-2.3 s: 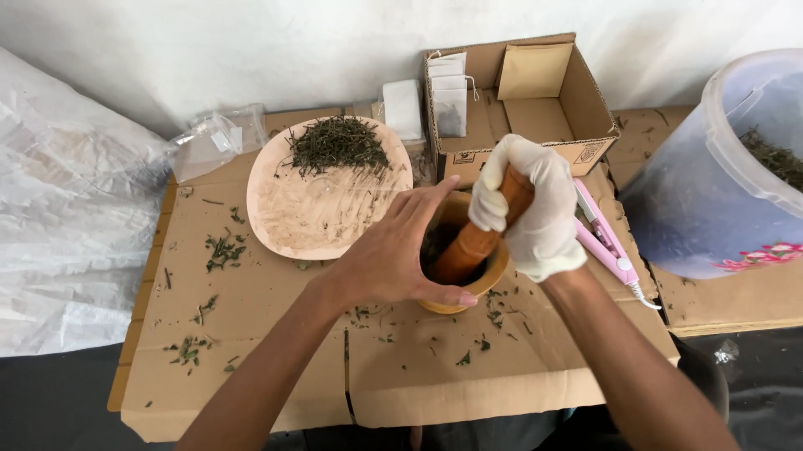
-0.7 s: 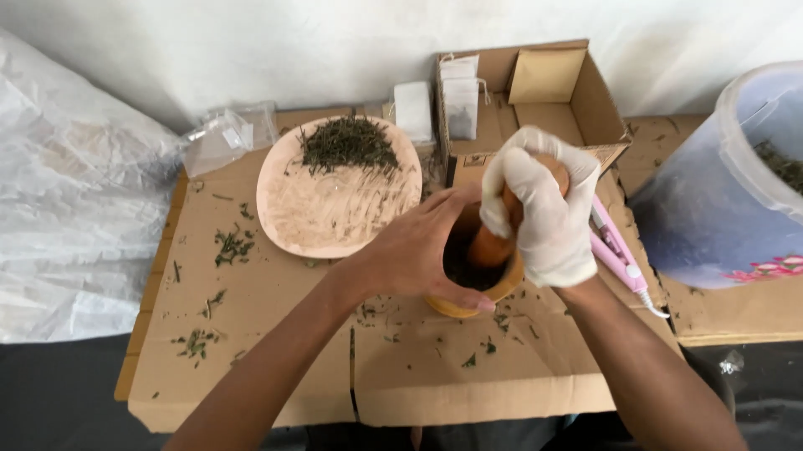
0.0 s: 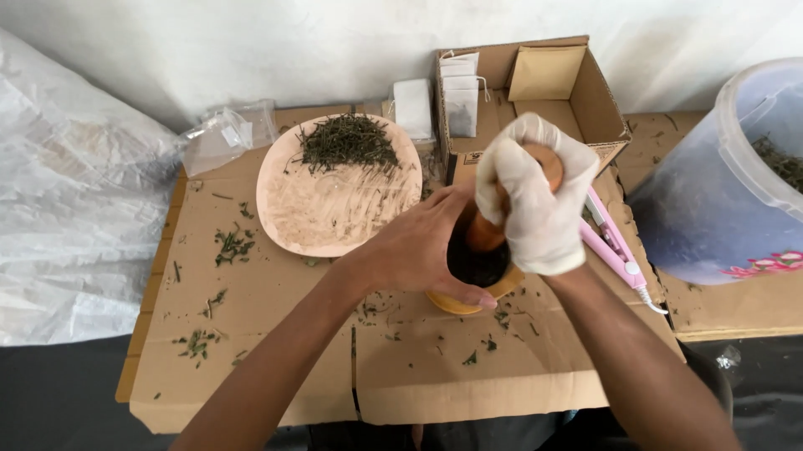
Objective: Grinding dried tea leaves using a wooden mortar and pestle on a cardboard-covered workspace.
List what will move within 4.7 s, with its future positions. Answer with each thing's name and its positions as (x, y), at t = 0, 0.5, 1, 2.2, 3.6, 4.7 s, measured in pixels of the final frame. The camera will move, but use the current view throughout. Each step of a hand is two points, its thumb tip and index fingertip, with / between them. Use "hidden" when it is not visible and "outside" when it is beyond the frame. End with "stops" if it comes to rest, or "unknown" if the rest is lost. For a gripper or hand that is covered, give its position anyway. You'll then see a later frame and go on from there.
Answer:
wooden pestle: (501, 209) (509, 230) (506, 230) (476, 211) (502, 240) (496, 234)
left hand: (491, 315)/(483, 187) (497, 316)/(488, 187) (497, 318)/(487, 185) (495, 305)/(480, 192) (496, 302)/(490, 177) (496, 305)/(491, 170)
right hand: (486, 138)/(482, 187) (494, 157)/(484, 191) (491, 165)/(491, 220) (470, 152)/(474, 188) (496, 194)/(497, 230) (530, 160)/(513, 198)

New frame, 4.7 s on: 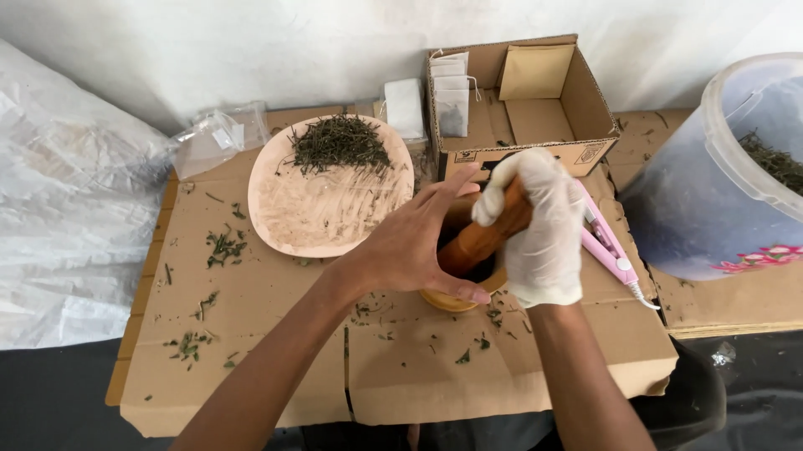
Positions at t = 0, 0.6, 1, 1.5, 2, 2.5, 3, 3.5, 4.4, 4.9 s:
wooden pestle: (486, 231) (492, 223) (486, 222) (490, 221) (473, 228) (532, 187) (539, 184) (520, 194) (492, 225) (489, 222)
left hand: (487, 302)/(482, 168) (490, 301)/(483, 171) (489, 300)/(484, 169) (488, 302)/(485, 173) (488, 305)/(477, 191) (485, 302)/(476, 171) (488, 302)/(480, 170) (488, 301)/(480, 175) (488, 300)/(484, 188) (488, 303)/(478, 201)
right hand: (518, 157)/(501, 194) (514, 180)/(491, 199) (531, 161)/(503, 189) (534, 142)/(521, 166) (474, 159)/(488, 196) (645, 107)/(582, 133) (659, 91)/(590, 131) (543, 137)/(556, 172) (479, 179)/(465, 215) (477, 178)/(463, 208)

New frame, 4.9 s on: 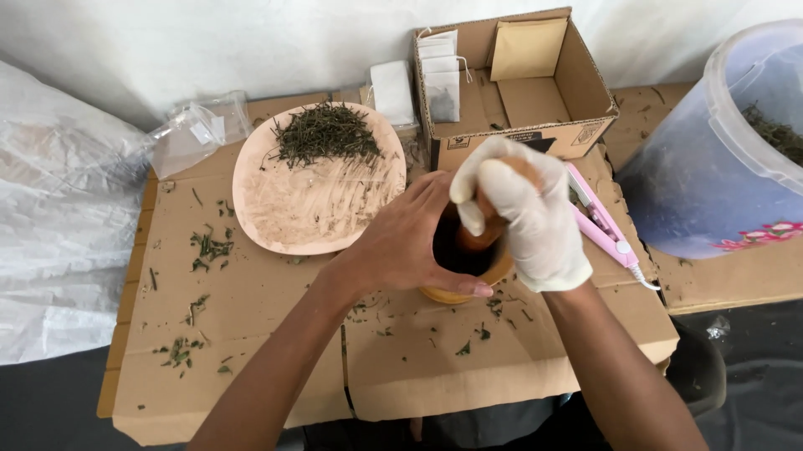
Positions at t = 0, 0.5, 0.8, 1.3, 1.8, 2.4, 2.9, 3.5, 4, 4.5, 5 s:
wooden pestle: (488, 214) (498, 212) (486, 207) (480, 198) (488, 208) (510, 221) (477, 181) (457, 194) (476, 217) (459, 189) (442, 230)
left hand: (489, 296)/(475, 188) (490, 290)/(476, 163) (493, 293)/(482, 173) (491, 286)/(474, 163) (488, 295)/(476, 183) (487, 298)/(473, 168) (487, 297)/(470, 175) (487, 292)/(468, 182) (489, 296)/(464, 168) (494, 298)/(473, 170) (474, 280)/(478, 193)
right hand: (474, 167)/(460, 199) (507, 177)/(489, 202) (496, 173)/(458, 189) (516, 145)/(513, 149) (470, 150)/(460, 202) (527, 124)/(516, 181) (491, 76)/(468, 126) (433, 117)/(432, 167) (480, 118)/(472, 179) (441, 117)/(432, 167) (383, 183)/(399, 237)

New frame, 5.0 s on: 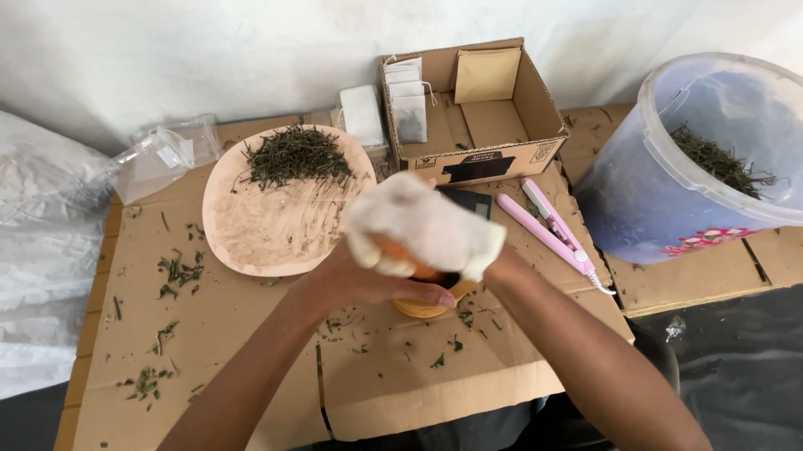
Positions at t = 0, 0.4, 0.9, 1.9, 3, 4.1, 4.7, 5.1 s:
wooden pestle: (408, 256) (396, 238) (422, 223) (438, 213) (439, 212) (425, 209) (416, 245) (430, 235)
left hand: (442, 300)/(443, 218) (448, 306)/(438, 233) (451, 315)/(442, 206) (458, 316)/(434, 193) (456, 313)/(436, 200) (465, 313)/(437, 201) (452, 316)/(440, 226) (450, 312)/(431, 217)
right hand: (351, 214)/(368, 263) (334, 200)/(357, 245) (399, 165)/(387, 206) (436, 134)/(411, 181) (422, 150)/(412, 194) (409, 135)/(396, 176) (346, 205)/(379, 258) (362, 155)/(381, 227)

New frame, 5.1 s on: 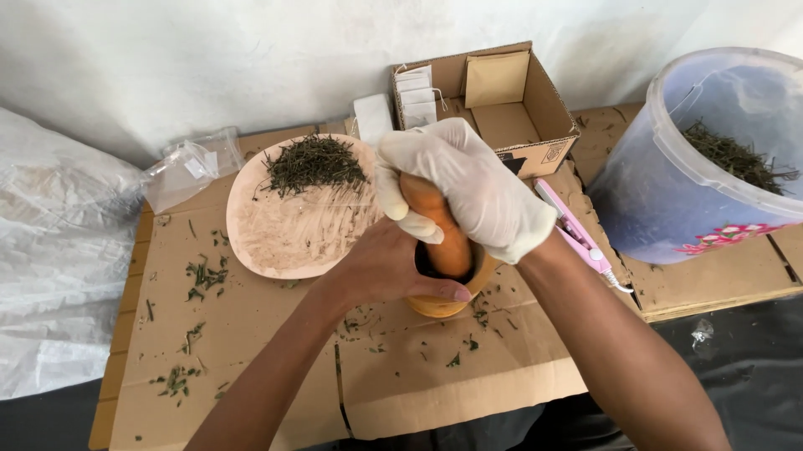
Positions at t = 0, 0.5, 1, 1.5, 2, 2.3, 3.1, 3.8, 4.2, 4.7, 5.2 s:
wooden pestle: (439, 224) (429, 213) (475, 217) (457, 224) (474, 220) (453, 220) (455, 213) (431, 224) (449, 216) (427, 229) (418, 228)
left hand: (462, 304)/(442, 213) (468, 303)/(440, 198) (470, 307)/(443, 183) (474, 306)/(443, 186) (463, 315)/(450, 190) (461, 316)/(441, 190) (459, 320)/(443, 196) (457, 312)/(441, 212) (460, 317)/(443, 192) (456, 314)/(440, 209) (457, 312)/(446, 225)
right hand: (373, 150)/(393, 218) (408, 137)/(393, 185) (475, 118)/(455, 172) (471, 149)/(443, 189) (517, 129)/(472, 186) (475, 124)/(461, 155) (485, 139)/(460, 176) (384, 150)/(395, 196) (466, 134)/(449, 169) (374, 168)/(393, 216) (359, 194)/(374, 234)

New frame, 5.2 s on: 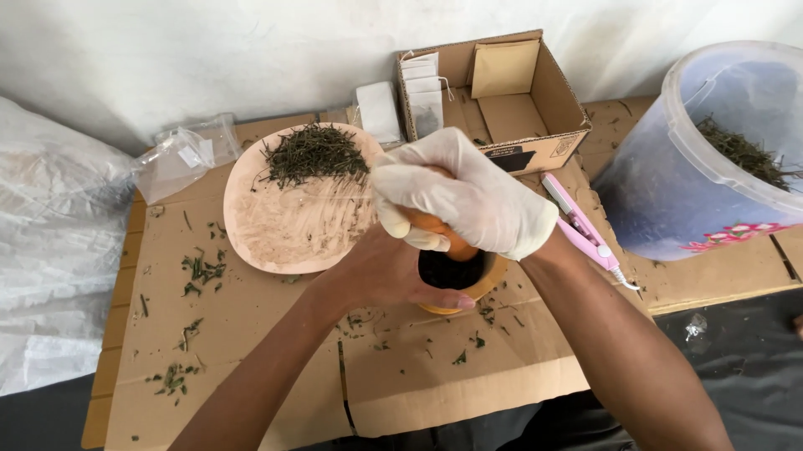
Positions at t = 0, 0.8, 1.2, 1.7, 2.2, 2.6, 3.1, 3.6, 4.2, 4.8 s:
wooden pestle: (439, 225) (468, 200) (489, 202) (466, 244) (500, 221) (458, 237) (493, 241) (448, 215) (439, 227) (468, 250)
left hand: (470, 311)/(457, 220) (473, 306)/(452, 181) (474, 306)/(456, 186) (473, 307)/(460, 187) (474, 305)/(455, 182) (478, 315)/(452, 186) (470, 317)/(450, 183) (476, 317)/(453, 195) (475, 319)/(456, 195) (473, 320)/(463, 190)
right hand: (378, 188)/(392, 231) (520, 98)/(485, 147) (501, 141)/(496, 159) (469, 195)/(457, 219) (525, 165)/(506, 194) (468, 170)/(446, 203) (507, 185)/(483, 214) (434, 174)/(422, 214) (431, 180)/(416, 218) (474, 194)/(456, 230)

